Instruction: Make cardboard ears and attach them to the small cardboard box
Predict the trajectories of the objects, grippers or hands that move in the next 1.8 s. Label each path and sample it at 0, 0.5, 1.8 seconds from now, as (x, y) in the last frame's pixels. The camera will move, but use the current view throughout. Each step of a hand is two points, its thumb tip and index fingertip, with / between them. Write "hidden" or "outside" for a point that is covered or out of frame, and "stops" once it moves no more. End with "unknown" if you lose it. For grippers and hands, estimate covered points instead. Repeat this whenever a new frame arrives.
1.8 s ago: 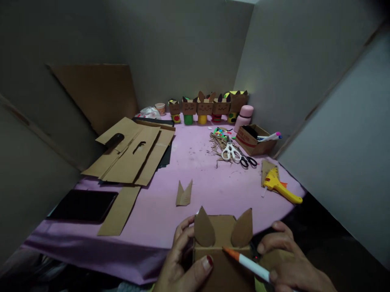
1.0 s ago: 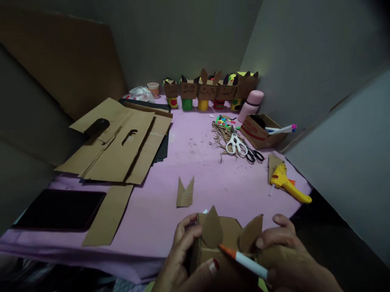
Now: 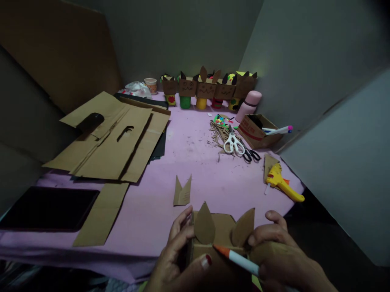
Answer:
white marker with orange tip: (244, 262) (248, 262) (252, 270)
right hand: (260, 275)/(264, 278) (259, 264)/(264, 279) (259, 273)/(265, 286)

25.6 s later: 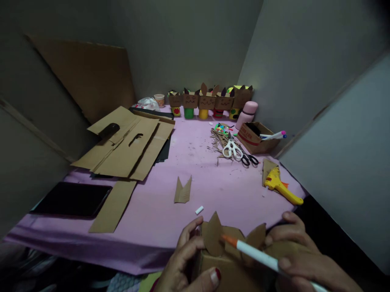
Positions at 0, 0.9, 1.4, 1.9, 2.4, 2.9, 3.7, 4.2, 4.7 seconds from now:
white marker with orange tip: (270, 261) (250, 269) (269, 255) (277, 248) (240, 272) (254, 258) (238, 268) (253, 256) (273, 252)
right hand: (279, 271)/(274, 273) (258, 265)/(269, 290) (269, 258)/(262, 262) (281, 254)/(273, 250) (261, 277)/(254, 289) (261, 265)/(262, 271) (249, 274)/(250, 286) (260, 261)/(259, 269) (282, 264)/(273, 260)

